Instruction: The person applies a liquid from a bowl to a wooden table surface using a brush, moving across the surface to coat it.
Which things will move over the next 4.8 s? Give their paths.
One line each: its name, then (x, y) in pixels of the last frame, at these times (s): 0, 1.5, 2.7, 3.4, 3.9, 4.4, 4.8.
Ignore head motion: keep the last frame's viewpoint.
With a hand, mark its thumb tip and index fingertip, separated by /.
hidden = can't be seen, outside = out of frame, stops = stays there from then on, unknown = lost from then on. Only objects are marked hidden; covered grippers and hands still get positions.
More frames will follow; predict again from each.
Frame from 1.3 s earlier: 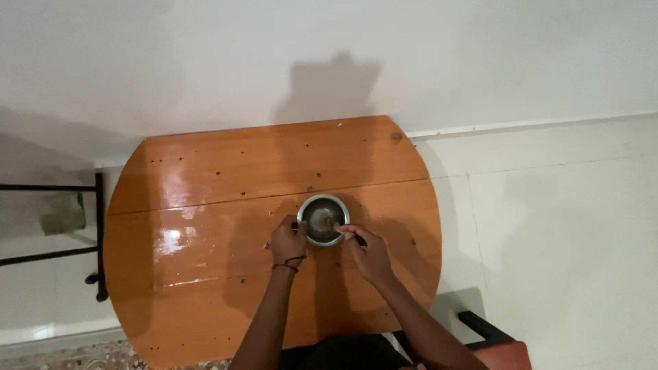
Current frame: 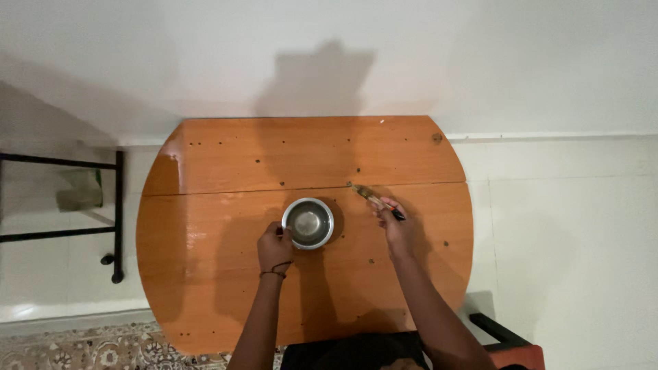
small steel bowl: (307, 223) (294, 226) (323, 217) (323, 217) (322, 218) (324, 217) (327, 216)
paintbrush with black-tipped handle: (377, 201) (343, 207) (384, 206) (409, 199) (385, 201) (410, 198) (410, 198)
left hand: (289, 226)/(287, 227) (274, 230)/(272, 232) (304, 219)/(301, 220) (305, 218)/(301, 219) (302, 219)/(300, 219) (305, 217)/(301, 217) (307, 217)/(304, 217)
right hand: (383, 207)/(382, 200) (343, 215)/(345, 204) (381, 211)/(385, 200) (408, 201)/(412, 193) (386, 202)/(383, 196) (410, 201)/(412, 193) (404, 205)/(413, 192)

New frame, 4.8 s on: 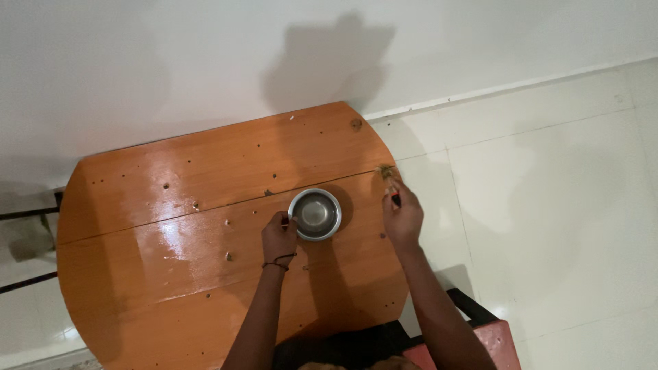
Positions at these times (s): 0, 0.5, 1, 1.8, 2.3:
paintbrush with black-tipped handle: (391, 185) (370, 193) (397, 184) (397, 180) (401, 179)
right hand: (386, 192)/(394, 178) (371, 195)/(370, 189) (394, 190)/(399, 179) (399, 184)/(398, 179) (397, 180)/(401, 173)

